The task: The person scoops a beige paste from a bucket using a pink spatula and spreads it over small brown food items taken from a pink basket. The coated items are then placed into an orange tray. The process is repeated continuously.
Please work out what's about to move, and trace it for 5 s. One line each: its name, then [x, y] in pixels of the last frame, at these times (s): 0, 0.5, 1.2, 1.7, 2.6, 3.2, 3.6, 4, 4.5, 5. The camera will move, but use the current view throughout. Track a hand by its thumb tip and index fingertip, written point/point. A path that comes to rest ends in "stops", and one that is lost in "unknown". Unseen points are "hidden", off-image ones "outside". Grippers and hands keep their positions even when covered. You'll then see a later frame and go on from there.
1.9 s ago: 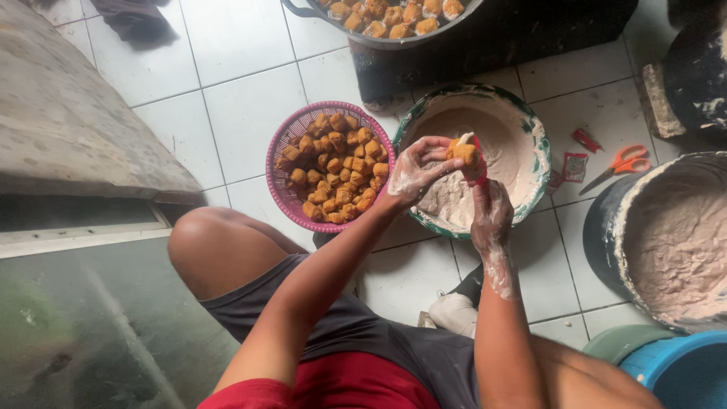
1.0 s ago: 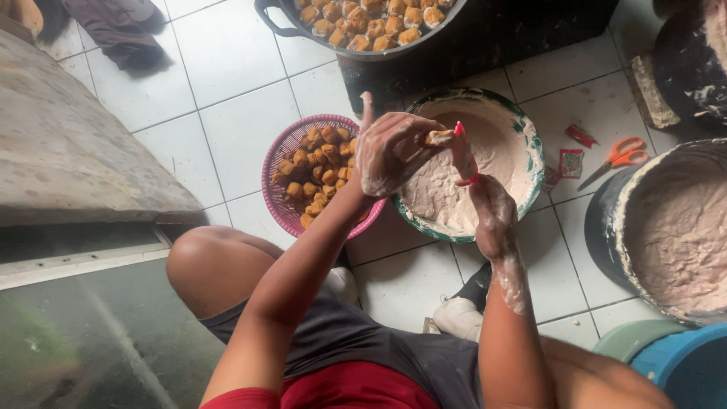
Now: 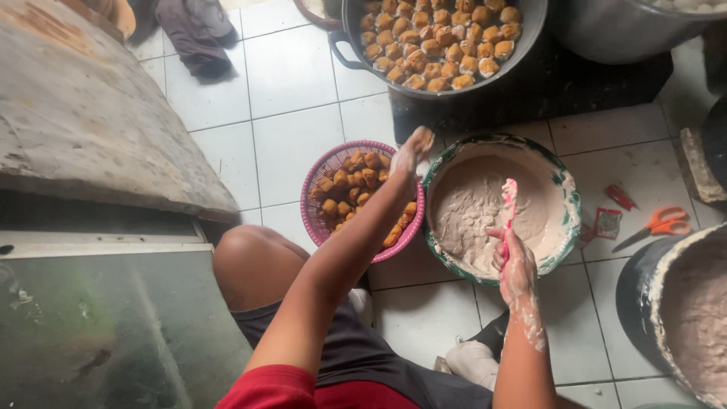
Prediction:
pink spatula: [508, 218] [497, 239] [467, 233] [481, 227] [481, 212] [493, 215] [494, 211] [476, 209] [487, 212] [491, 212]
fried tofu cube: hidden hidden hidden [379, 208] [457, 229] [457, 234] [455, 226] [459, 203] [463, 196] [443, 172]
left hand: [421, 137]/[430, 134] [397, 189]/[391, 173] [383, 235]/[380, 228] [387, 212]/[378, 207] [448, 222]/[450, 219] [452, 235]/[456, 225] [458, 214]/[458, 218] [465, 208]/[463, 191] [463, 213]/[460, 185] [442, 181]/[451, 152]
right hand: [511, 230]/[491, 232] [498, 252]/[500, 250] [473, 246]/[469, 241] [478, 241]/[478, 242] [452, 233]/[461, 225] [467, 228]/[471, 225] [472, 222]/[472, 222] [480, 223]/[459, 231] [487, 227]/[486, 225] [494, 226]/[492, 229]

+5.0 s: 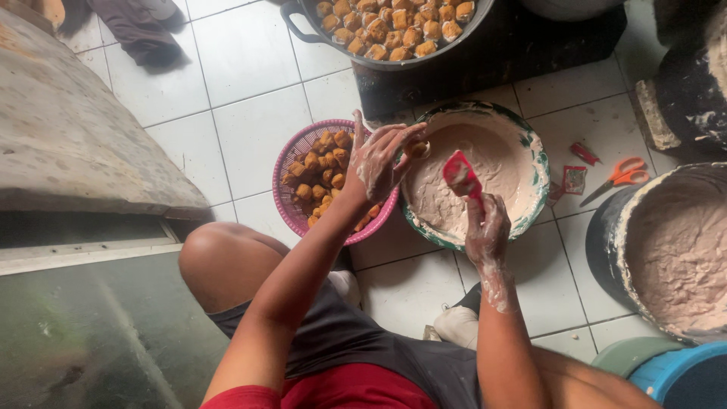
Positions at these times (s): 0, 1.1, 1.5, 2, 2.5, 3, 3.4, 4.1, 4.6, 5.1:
pink spatula: [468, 184] [471, 186] [458, 202] [455, 212] [466, 222] [447, 219] [453, 194] [476, 180] [459, 187] [464, 185]
fried tofu cube: [416, 148] [384, 24] hidden hidden hidden hidden hidden hidden hidden hidden
fried tofu cube: hidden hidden hidden hidden hidden hidden [409, 190] [444, 200] [428, 169] [447, 171]
left hand: [416, 157]/[422, 126] [385, 66]/[368, 40] [349, 190]/[337, 169] [348, 204]/[340, 178] [349, 206]/[341, 189] [354, 207]/[345, 201] [402, 201]/[404, 185] [440, 197]/[445, 196] [437, 165]/[429, 165] [448, 184]/[434, 143]
right hand: [472, 198]/[470, 201] [473, 204]/[456, 214] [461, 218]/[454, 226] [462, 231]/[464, 233] [475, 237]/[477, 231] [458, 228]/[451, 220] [439, 207]/[440, 211] [459, 198]/[457, 194] [466, 198]/[441, 209] [466, 196]/[461, 199]

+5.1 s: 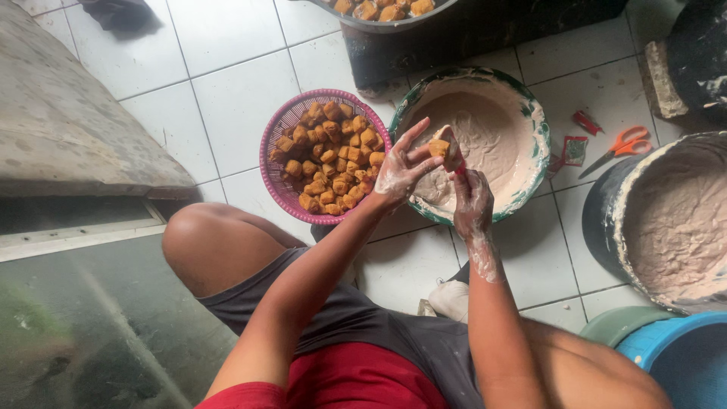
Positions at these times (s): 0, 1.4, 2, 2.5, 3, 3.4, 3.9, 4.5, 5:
pink spatula: [457, 162] [449, 157] [461, 168] [459, 185] [445, 193] [450, 190] [457, 191] [444, 203] [452, 165]
fried tofu cube: [440, 149] [434, 122] [368, 102] hidden hidden hidden hidden hidden hidden
left hand: [440, 162]/[425, 119] [437, 138]/[434, 114] [375, 101]/[367, 104] [367, 104]/[350, 85] [342, 179]/[331, 156] [345, 186]/[333, 158] [339, 189]/[327, 171] [331, 189]/[327, 185] [391, 171]/[382, 162]
right hand: [459, 174]/[454, 178] [456, 172]/[444, 182] [466, 186]/[452, 198] [463, 204]/[462, 204] [453, 210]/[452, 202] [456, 208]/[455, 201] [464, 204]/[463, 199] [462, 209]/[462, 209] [443, 176]/[444, 183]

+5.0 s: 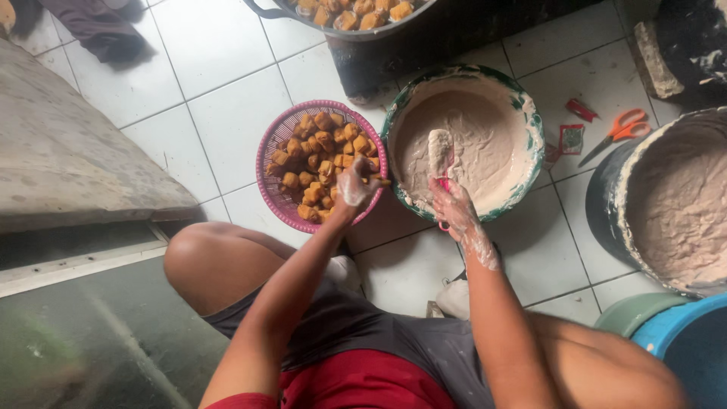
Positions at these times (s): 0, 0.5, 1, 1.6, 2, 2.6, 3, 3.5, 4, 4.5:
pink spatula: [441, 168] [463, 150] [439, 166] [448, 165] [451, 161] [443, 157] [435, 165] [454, 162] [459, 177] [443, 207]
fried tofu cube: [374, 167] [422, 174] [406, 151] [434, 153] [415, 141] [403, 133] [417, 136] [364, 90] hidden hidden
left hand: [381, 177]/[371, 169] [423, 170]/[411, 166] [407, 149]/[403, 151] [426, 172]/[419, 131] [426, 152]/[416, 133] [419, 139]/[416, 121] [427, 150]/[419, 124] [374, 96]/[363, 97] [333, 162]/[320, 145] [341, 197]/[338, 185]
right hand: [432, 180]/[434, 187] [438, 175]/[444, 170] [450, 173]/[428, 193] [455, 176]/[448, 180] [455, 176]/[455, 177] [450, 173]/[441, 176] [441, 177]/[426, 192] [462, 176]/[445, 188] [456, 192]/[462, 183] [460, 212]/[463, 209]

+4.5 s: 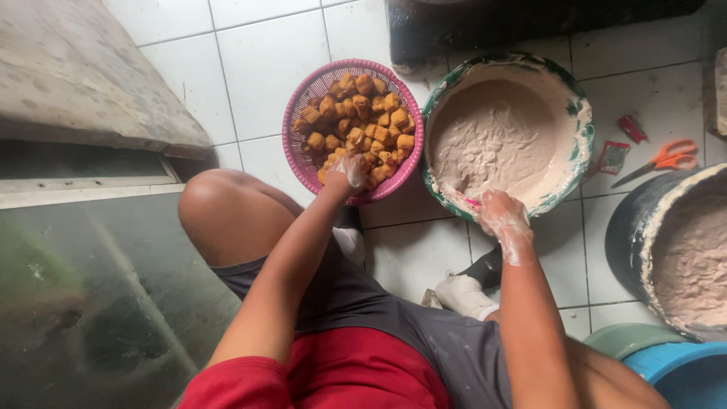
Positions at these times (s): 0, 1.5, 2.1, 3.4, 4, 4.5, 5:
pink spatula: [466, 200] [498, 155] [490, 154] [504, 144] [465, 154] [465, 154] [512, 161]
fried tofu cube: hidden [450, 138] [489, 140] [486, 122] [481, 104] [459, 104] outside
left hand: [362, 169]/[361, 156] [457, 130]/[450, 139] [469, 152]/[474, 113] [482, 136]/[488, 110] [492, 122]/[489, 100] [467, 115]/[461, 102] [427, 10]/[432, 18]
right hand: [483, 209]/[486, 206] [482, 168]/[470, 180] [495, 171]/[480, 175] [511, 166]/[485, 175] [476, 171]/[454, 184] [471, 171]/[452, 182] [513, 175]/[491, 184]

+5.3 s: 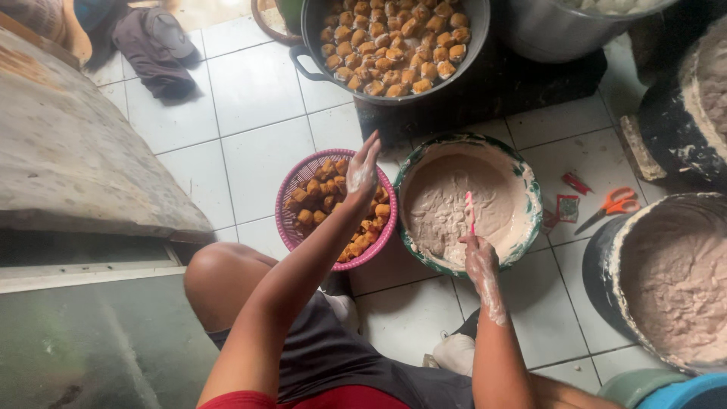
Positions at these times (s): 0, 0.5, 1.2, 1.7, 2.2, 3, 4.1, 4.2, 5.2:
pink spatula: [471, 218] [464, 236] [457, 251] [469, 254] [469, 260] stops
fried tofu cube: hidden hidden hidden hidden [403, 214] [440, 225] hidden hidden [433, 247]
left hand: [379, 144]/[374, 132] [356, 247]/[353, 244] [363, 238]/[357, 224] [365, 234]/[351, 228] [411, 204]/[401, 214] [453, 216]/[440, 223] [421, 216]/[403, 221] [421, 216]/[403, 221] [444, 236]/[434, 246]
right hand: [467, 234]/[461, 244] [470, 258]/[472, 249] [465, 262]/[467, 256] [481, 248]/[481, 247] [501, 282]/[518, 263] outside outside outside outside

